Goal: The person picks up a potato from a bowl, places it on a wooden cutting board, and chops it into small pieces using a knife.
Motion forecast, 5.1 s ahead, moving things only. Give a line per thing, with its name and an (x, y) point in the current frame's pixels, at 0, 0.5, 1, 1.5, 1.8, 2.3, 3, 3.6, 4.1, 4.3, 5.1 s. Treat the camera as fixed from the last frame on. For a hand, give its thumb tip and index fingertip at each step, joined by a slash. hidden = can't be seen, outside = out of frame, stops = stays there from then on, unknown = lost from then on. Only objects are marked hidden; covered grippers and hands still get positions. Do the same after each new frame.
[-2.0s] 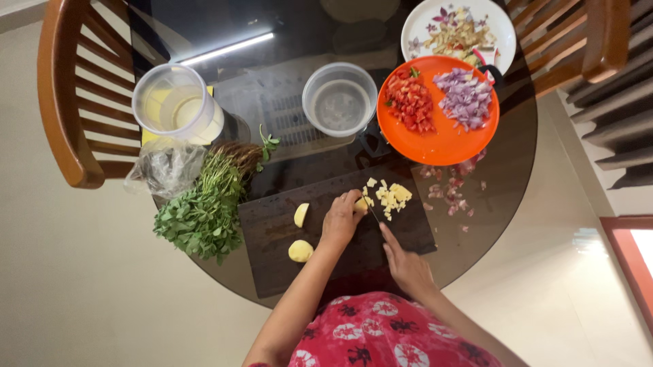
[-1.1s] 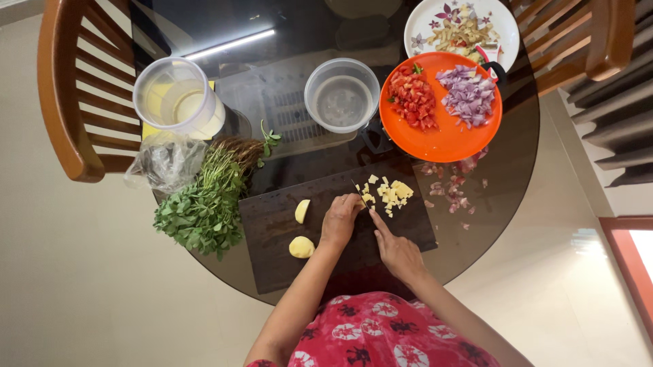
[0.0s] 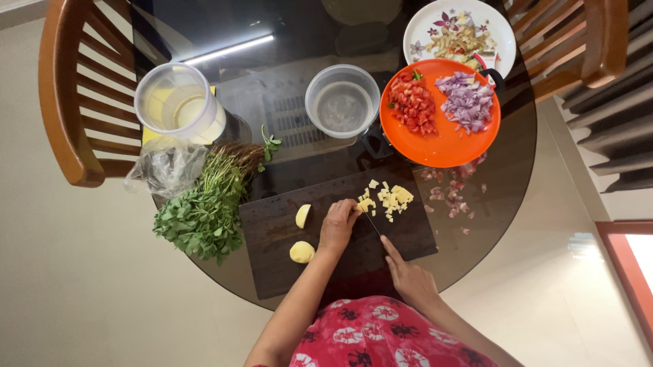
knife with pink handle: (379, 232) (376, 231) (369, 221) (396, 232) (366, 224) (398, 227) (376, 220) (364, 208) (386, 239) (373, 226) (371, 227)
peeled potato wedge: (303, 215) (303, 215) (303, 215) (303, 215) (305, 210) (363, 214) (358, 210) stops
left hand: (359, 212)/(354, 207) (358, 212)/(355, 210) (355, 211)/(353, 207) (368, 213)/(367, 207) (312, 208)/(308, 195) (352, 218)/(359, 210) (360, 214)/(355, 201) (362, 218)/(356, 201) (361, 218)/(353, 204) stops
right hand: (387, 259)/(385, 234) (386, 257)/(382, 231) (380, 246)/(375, 221) (400, 259)/(401, 234) (377, 251)/(375, 227) (403, 254)/(403, 229) (386, 246)/(383, 222) (373, 231)/(369, 207) (393, 266)/(390, 242) (384, 251)/(380, 228) (381, 252)/(376, 228)

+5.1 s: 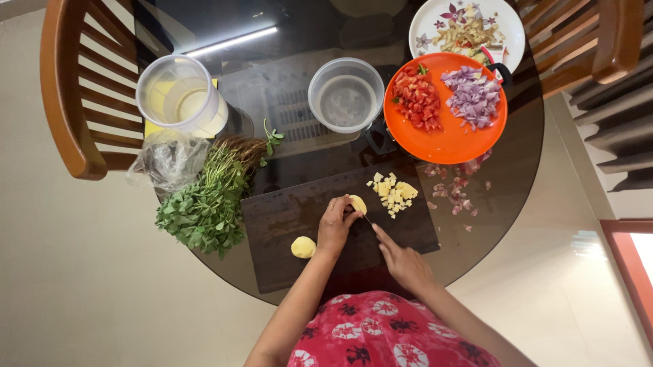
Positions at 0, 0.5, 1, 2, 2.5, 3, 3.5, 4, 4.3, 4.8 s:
knife with pink handle: (371, 222) (398, 231) (379, 210) (369, 205) (377, 216) (377, 213) (367, 207) (390, 224) (384, 233) (393, 226)
right hand: (381, 247)/(377, 223) (406, 257)/(405, 233) (386, 237)/(386, 212) (377, 232)/(375, 207) (385, 244)/(383, 220) (385, 239)/(383, 214) (376, 233)/(372, 208) (393, 252)/(394, 226) (393, 260)/(392, 235) (396, 251)/(398, 228)

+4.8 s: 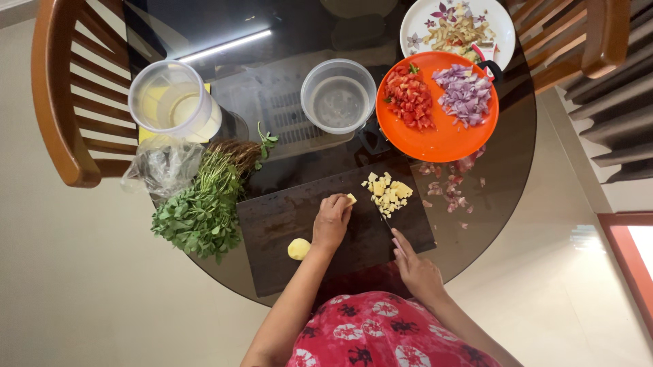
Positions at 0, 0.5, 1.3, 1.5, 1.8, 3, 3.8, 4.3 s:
knife with pink handle: (391, 227) (363, 207) (368, 217) (362, 209) (367, 222) (369, 223) (359, 214) (366, 224)
right hand: (395, 253)/(395, 229) (369, 234)/(367, 209) (376, 243)/(374, 218) (371, 236)/(367, 211) (377, 247)/(373, 221) (378, 252)/(376, 226) (369, 240)/(365, 214) (378, 251)/(374, 226)

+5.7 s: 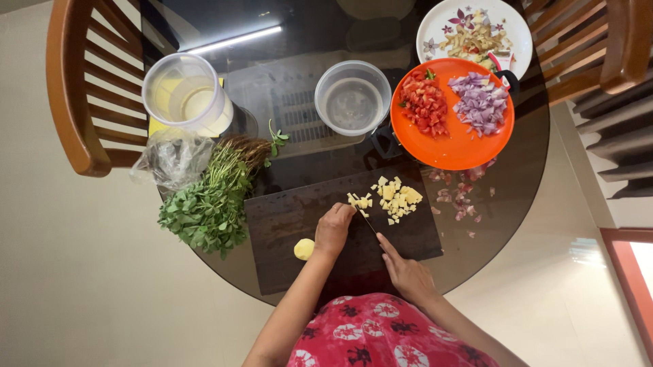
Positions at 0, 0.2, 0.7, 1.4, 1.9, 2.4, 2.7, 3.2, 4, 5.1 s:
knife with pink handle: (374, 231) (367, 221) (378, 229) (400, 221) (422, 230) (383, 232) (399, 231) (380, 229) (364, 216) (384, 215)
peeled potato half: (304, 249) (304, 249) (304, 249) (304, 249) (304, 249) (311, 250) (319, 246) (351, 212) (353, 209) (373, 234)
left hand: (353, 212)/(352, 211) (353, 211)/(350, 212) (355, 212)/(351, 212) (371, 204)/(371, 189) (375, 215)/(392, 197) (321, 231)/(311, 213) (324, 257)/(319, 233) (353, 227)/(354, 202) (357, 219)/(346, 201) (376, 251)/(377, 224)
right hand: (383, 257)/(380, 232) (377, 247)/(374, 223) (388, 257)/(385, 232) (405, 249)/(404, 226) (442, 256)/(436, 234) (390, 248)/(390, 229) (406, 249)/(407, 231) (387, 248)/(388, 230) (374, 241)/(371, 218) (389, 237)/(392, 215)

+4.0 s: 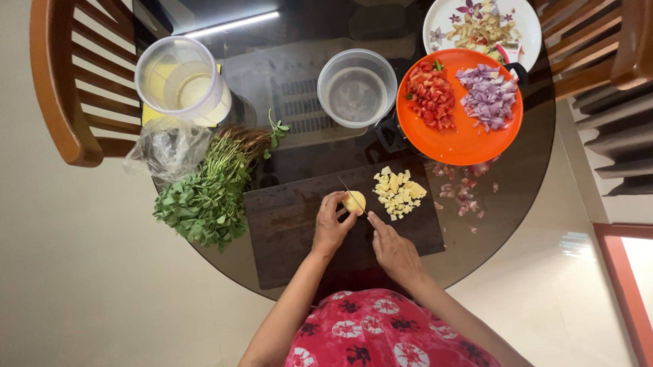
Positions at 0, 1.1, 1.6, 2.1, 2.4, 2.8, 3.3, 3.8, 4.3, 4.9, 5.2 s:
knife with pink handle: (364, 209) (385, 209) (367, 210) (370, 207) (366, 208) (369, 208) (367, 209) (366, 209) (362, 207) (372, 228) (391, 229)
peeled potato half: (354, 202) (374, 228) (350, 206) (353, 205) (355, 204) (356, 202) (355, 202) (355, 201) (355, 201) (349, 200) (347, 204)
left hand: (357, 211)/(346, 193) (375, 244)/(377, 217) (357, 210)/(340, 199) (359, 217)/(348, 195) (355, 213)/(345, 198) (354, 213)/(341, 191) (356, 209)/(344, 195) stops
right hand: (374, 234)/(371, 211) (389, 230)/(393, 208) (374, 233)/(375, 211) (376, 228)/(377, 204) (375, 235)/(375, 211) (377, 233)/(376, 208) (376, 236)/(373, 211) (374, 237)/(372, 212) (372, 236)/(369, 211) (382, 253)/(377, 226) (398, 256)/(398, 231)

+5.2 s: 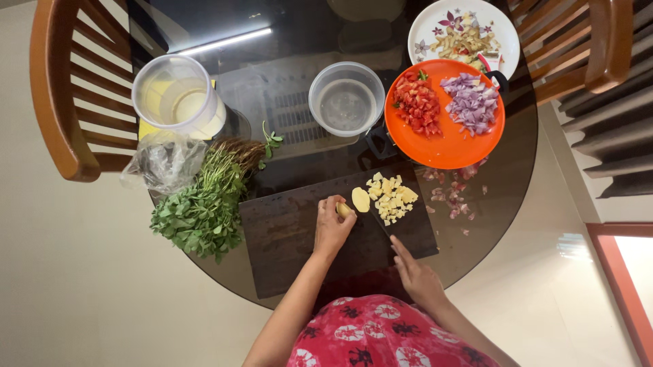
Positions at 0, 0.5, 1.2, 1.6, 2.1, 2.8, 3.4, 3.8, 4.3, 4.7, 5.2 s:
knife with pink handle: (388, 233) (389, 225) (392, 223) (382, 221) (363, 217) (351, 206) (384, 241) (378, 218) (361, 216) (356, 209) (372, 234)
peeled potato half: (344, 210) (285, 229) stops
thick oval potato slice: (360, 200) (360, 200) (350, 208) (340, 212) (347, 207) (349, 206) (349, 206) (352, 208) (348, 208) stops
left hand: (351, 213)/(342, 199) (293, 232)/(287, 212) (351, 218)/(352, 206) (333, 220)/(334, 208) (355, 219)/(342, 202) (354, 218)/(344, 203) (345, 232)/(335, 213) (354, 210)/(351, 201) (351, 214)/(344, 203) stops
right hand: (396, 260)/(395, 235) (395, 251)/(395, 227) (399, 247)/(399, 223) (389, 245)/(388, 221) (373, 242)/(370, 216) (363, 232)/(357, 205) (392, 268)/(392, 243) (384, 241)/(383, 216) (373, 243)/(369, 219) (369, 231)/(364, 209) (382, 255)/(377, 232)

